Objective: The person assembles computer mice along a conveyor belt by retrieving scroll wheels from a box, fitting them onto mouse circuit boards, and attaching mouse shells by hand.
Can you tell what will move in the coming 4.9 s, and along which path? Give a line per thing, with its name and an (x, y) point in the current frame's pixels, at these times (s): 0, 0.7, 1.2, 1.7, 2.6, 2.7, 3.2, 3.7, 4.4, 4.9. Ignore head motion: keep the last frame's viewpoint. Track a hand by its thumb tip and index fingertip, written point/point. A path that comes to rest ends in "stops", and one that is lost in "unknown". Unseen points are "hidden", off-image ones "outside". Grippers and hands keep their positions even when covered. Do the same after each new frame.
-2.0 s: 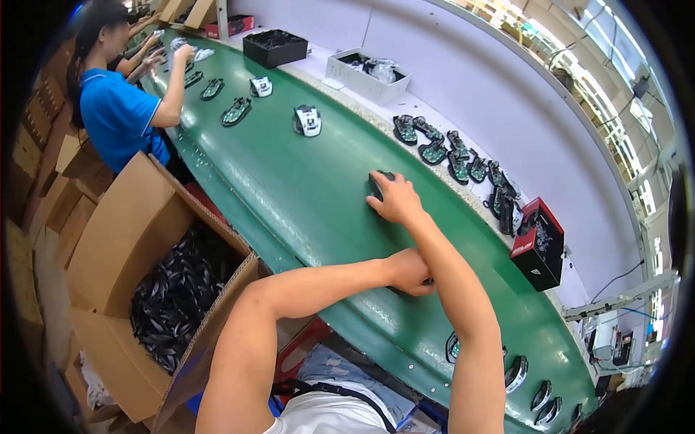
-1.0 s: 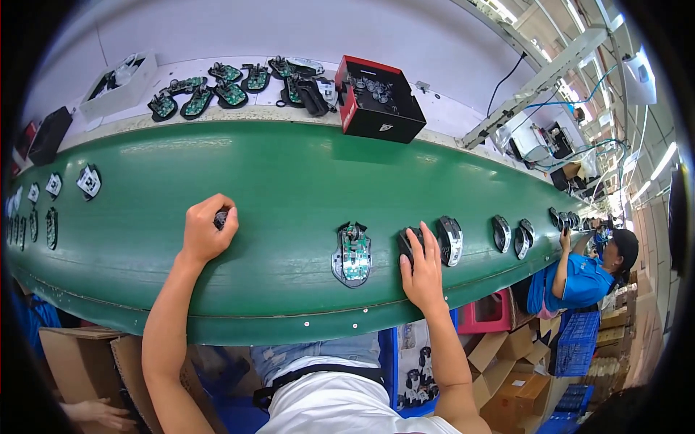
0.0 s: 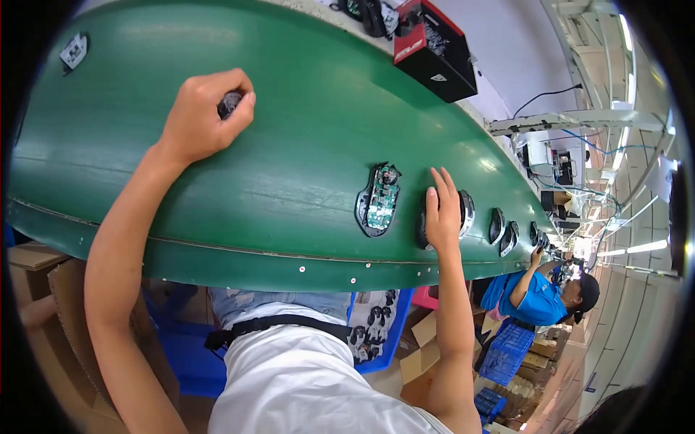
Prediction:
black scroll wheels: (229, 104) (225, 95) (219, 95) (212, 96) (206, 103) (204, 104) (208, 106) (193, 114) (214, 116) (300, 148)
black and silver mouse shell: (427, 222) (435, 213) (434, 215) (438, 216) (467, 242) (465, 243) (438, 214) (439, 213) (427, 211) (418, 212)
mouse base with green circuit board: hidden hidden hidden hidden (477, 248) (475, 249) hidden hidden hidden (421, 236)
left hand: (246, 97)/(241, 96) (242, 88)/(235, 92) (238, 88)/(231, 90) (233, 88)/(226, 89) (226, 92)/(219, 96) (226, 95)/(217, 99) (229, 97)/(222, 102) (213, 106)/(214, 110) (235, 114)/(229, 115) (325, 165)/(340, 163)
right hand: (433, 188)/(435, 168) (433, 212)/(437, 190) (434, 214)/(439, 192) (426, 220)/(452, 199) (474, 241)/(474, 207) (474, 242)/(471, 208) (438, 195)/(452, 178) (441, 200)/(443, 178) (433, 211)/(442, 208) (420, 214)/(434, 209)

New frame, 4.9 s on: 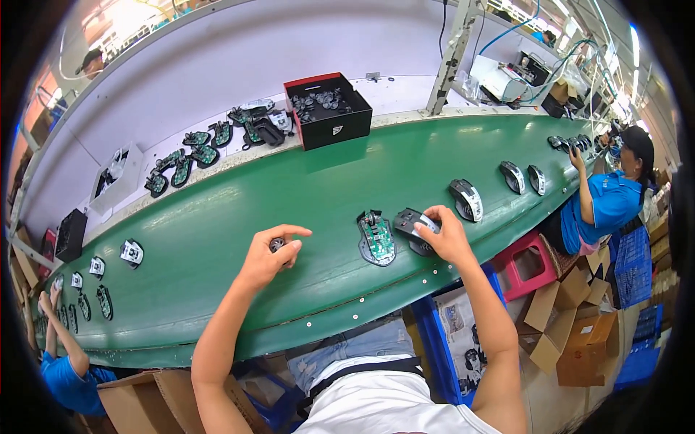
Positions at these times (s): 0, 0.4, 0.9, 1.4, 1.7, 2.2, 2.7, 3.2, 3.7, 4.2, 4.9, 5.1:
black scroll wheels: (277, 245) (304, 244) (316, 244) (294, 252) (296, 257) (296, 268) (296, 269) (295, 270) (294, 271) (305, 273) hidden hidden
black and silver mouse shell: (417, 226) (419, 229) (348, 233) (331, 233) (336, 242) (335, 250) (334, 250) (336, 245) (339, 252) (347, 253) (351, 258) (356, 257)
mouse base with green circuit board: (420, 243) hidden hidden hidden hidden (333, 247) (332, 246) (333, 239) (336, 244) (343, 246) (347, 251) (352, 251)
left hand: (297, 245)/(309, 238) (328, 237)/(336, 245) (345, 250)/(341, 239) (318, 253)/(317, 232) (322, 260)/(319, 231) (320, 268)/(317, 240) (321, 271)/(321, 241) (319, 268)/(317, 238) (324, 274)/(316, 243) (329, 274)/(323, 246) (331, 277)/(326, 253) (336, 284)/(327, 263)
right hand: (418, 226)/(429, 213) (415, 246)/(435, 219) (372, 245)/(347, 219) (339, 246)/(331, 215) (337, 258)/(332, 229) (339, 268)/(334, 240) (335, 269)/(333, 249) (340, 258)/(340, 226) (357, 258)/(353, 233) (348, 262)/(349, 238) (369, 230)/(358, 250) (395, 211)/(370, 249)

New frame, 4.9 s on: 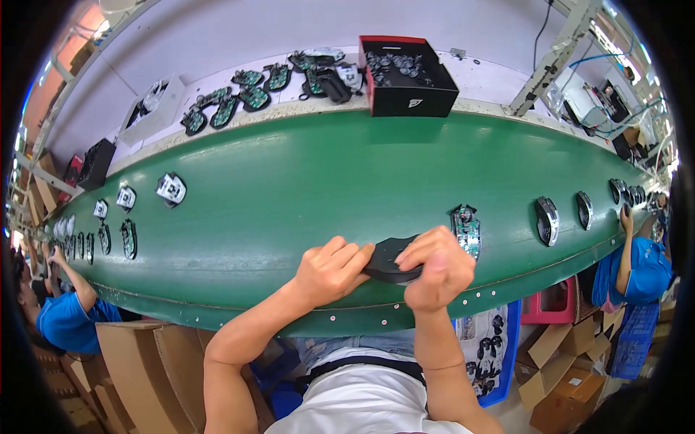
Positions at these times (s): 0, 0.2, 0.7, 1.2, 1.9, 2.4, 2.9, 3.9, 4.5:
black scroll wheels: hidden hidden hidden hidden (334, 244) (336, 245) (339, 250) (342, 257) (342, 258)
black and silver mouse shell: (396, 264) (393, 266) (369, 262) (339, 270) (513, 221) (516, 224) (519, 223) (522, 223) (525, 222)
left hand: (366, 271)/(369, 246) (369, 280)/(367, 258) (379, 284)/(363, 275) (370, 270)/(352, 259) (355, 238)/(348, 245) (360, 240)/(353, 248) (362, 245)/(355, 254) (363, 252)/(357, 260) (364, 253)/(357, 261)
right hand: (431, 249)/(409, 262) (467, 234)/(422, 263) (403, 241)/(402, 254) (358, 282)/(357, 234) (508, 222)/(523, 204) (515, 224)/(525, 205) (517, 224)/(526, 205) (521, 225)/(531, 205) (524, 223)/(534, 205)

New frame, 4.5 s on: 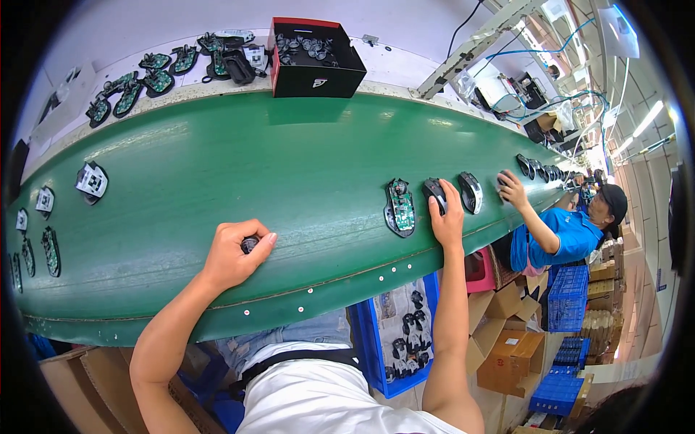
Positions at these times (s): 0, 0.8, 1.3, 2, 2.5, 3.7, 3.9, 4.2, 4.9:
black scroll wheels: (250, 244) (252, 245) (262, 261) (270, 246) (276, 236) (264, 244) (267, 246) stops
black and silver mouse shell: (435, 195) (437, 195) (449, 202) stops
black and silver mouse shell: (92, 182) (92, 182) (92, 182) (107, 166) (431, 186) (412, 196) (416, 193) (418, 192) (422, 191)
left hand: (271, 236)/(265, 246) (274, 239)/(266, 246) (279, 257)/(268, 258) (285, 227)/(274, 225) (287, 230)/(274, 233) (278, 236)/(267, 240) (279, 239)/(270, 243) (280, 241)/(270, 245) (285, 242)/(274, 245)
right hand: (434, 198)/(443, 181) (435, 197)/(445, 180) (371, 186)/(370, 166) (114, 183)/(105, 167) (437, 189)/(440, 165) (417, 202)/(418, 179) (419, 194)/(422, 177) (419, 193)/(422, 179) (420, 188)/(432, 173)

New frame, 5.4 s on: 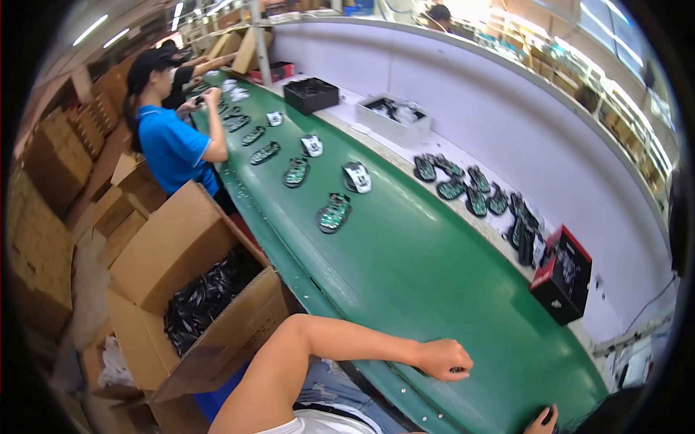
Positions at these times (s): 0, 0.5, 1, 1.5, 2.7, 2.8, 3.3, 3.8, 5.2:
black scroll wheels: (457, 370) (474, 334) (463, 367) hidden (481, 370) (490, 368) (497, 362) stops
black and silver mouse shell: (546, 417) hidden hidden hidden (545, 431) stops
mouse base with green circuit board: (333, 213) (333, 213) (333, 213) (333, 213) (333, 213) (333, 213) (333, 213) (333, 213) (441, 343)
mouse base with green circuit board: (296, 171) (296, 171) (296, 171) (296, 171) (296, 171) (296, 171) (296, 171) (296, 171) (435, 296)
left hand: (463, 377)/(457, 371) (483, 341)/(479, 339) (463, 373)/(469, 367) (468, 383)/(479, 377) outside outside outside (461, 289)/(471, 261) (456, 322)/(440, 284)
right hand: (548, 409)/(555, 405) (469, 355)/(479, 337) (468, 366)/(446, 364) (462, 366)/(453, 359) (493, 359)/(477, 352) (501, 358)/(486, 344) (505, 356)/(496, 335) (505, 352)/(497, 336) (508, 339)/(495, 339)

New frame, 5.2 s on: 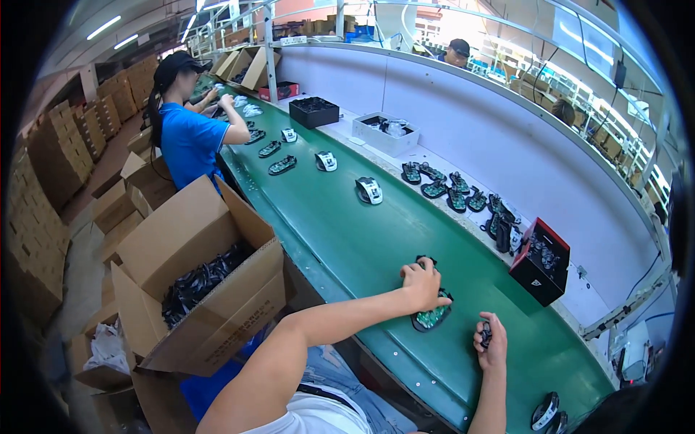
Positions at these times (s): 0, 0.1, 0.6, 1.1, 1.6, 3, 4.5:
black scroll wheels: (485, 333) (484, 335) (472, 332) (486, 336) (493, 348) (492, 340) (486, 342)
mouse base with green circuit board: (432, 314) (440, 325) (444, 343) (454, 349) stops
mouse base with green circuit board: (425, 273) (435, 283) (446, 311) stops
mouse base with green circuit board: (282, 165) (282, 165) (282, 165) (282, 165) (282, 165) (318, 184) (409, 309)
left hand: (446, 302)/(430, 269) (457, 311)/(440, 283) (448, 331)/(462, 311) (341, 160)/(334, 156) (290, 164)/(274, 154) (330, 188)/(318, 181) (427, 341)/(459, 327)
right hand: (495, 314)/(483, 316) (491, 313)/(483, 312) (464, 329)/(471, 319) (477, 331)/(478, 326) (481, 342)/(487, 331) (483, 334)/(484, 330) (479, 335)/(485, 329)

